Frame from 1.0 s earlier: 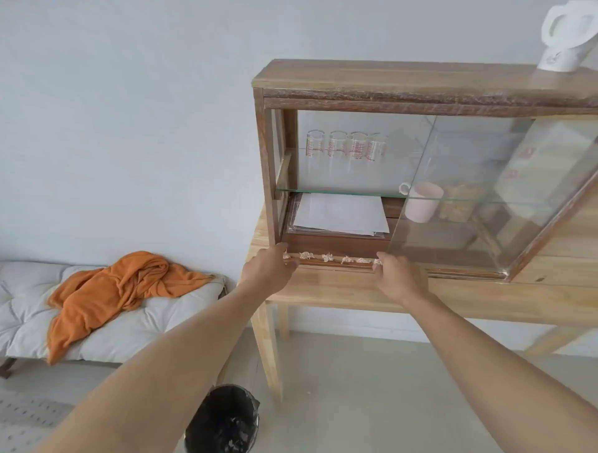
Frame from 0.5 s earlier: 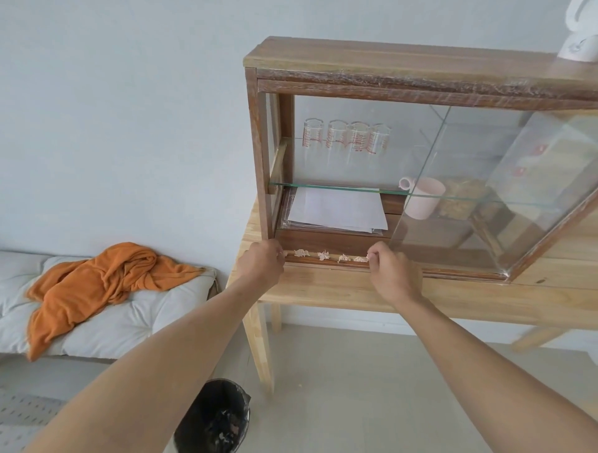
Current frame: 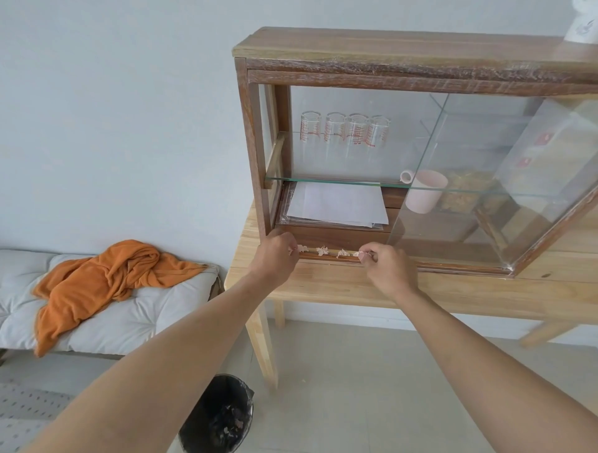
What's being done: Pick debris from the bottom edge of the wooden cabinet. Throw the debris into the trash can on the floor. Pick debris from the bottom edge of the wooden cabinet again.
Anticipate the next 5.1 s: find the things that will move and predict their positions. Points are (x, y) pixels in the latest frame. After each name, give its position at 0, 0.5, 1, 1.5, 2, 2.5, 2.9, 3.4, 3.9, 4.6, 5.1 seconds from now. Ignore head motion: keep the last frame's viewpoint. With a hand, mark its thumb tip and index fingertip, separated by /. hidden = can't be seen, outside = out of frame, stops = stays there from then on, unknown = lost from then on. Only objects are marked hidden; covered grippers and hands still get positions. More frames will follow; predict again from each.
small clump of pale paper scraps: (301, 248) (302, 248) (244, 295) (180, 381) (186, 415) hidden hidden hidden hidden hidden hidden
small clump of pale paper scraps: (360, 254) (358, 253) (285, 292) (215, 373) (208, 401) hidden hidden hidden hidden hidden hidden
crumpled pale paper scrap: (322, 250) (322, 250) (322, 250) (322, 250) (322, 250) (322, 250) (322, 250) (322, 250) (324, 250) (270, 284) (186, 378)
small pinkish paper scrap: (342, 253) (342, 253) (342, 253) (342, 253) (342, 253) (342, 253) (342, 253) (342, 253) (343, 254) (303, 289) (219, 374)
left hand: (293, 250)/(293, 250) (295, 247)/(297, 247) (253, 293)/(254, 293) (177, 381)/(180, 383) (176, 423)/(175, 412) (156, 402)/(149, 385) (192, 330)/(189, 311) (308, 273)/(305, 256) (326, 250)/(326, 247) (270, 284)/(272, 285) (185, 378)/(186, 381)
right hand: (363, 252)/(360, 252) (364, 251)/(363, 254) (289, 290)/(294, 293) (217, 368)/(220, 371) (205, 405)/(207, 400) (199, 376)/(201, 359) (243, 324)/(240, 310) (359, 276)/(353, 271) (341, 254)/(343, 247) (301, 291)/(302, 297) (219, 373)/(221, 376)

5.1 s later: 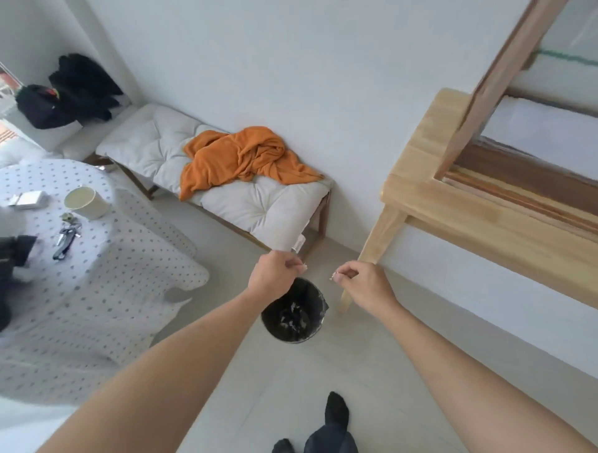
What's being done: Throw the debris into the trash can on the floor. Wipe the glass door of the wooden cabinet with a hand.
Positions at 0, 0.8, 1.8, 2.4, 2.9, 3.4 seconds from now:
left hand: (303, 267)/(303, 269) (272, 301)/(267, 294) (459, 151)/(450, 113) (517, 155)/(496, 75) (522, 156)/(503, 67) (509, 163)/(498, 69)
right hand: (335, 277)/(336, 281) (301, 301)/(303, 291) outside outside outside outside

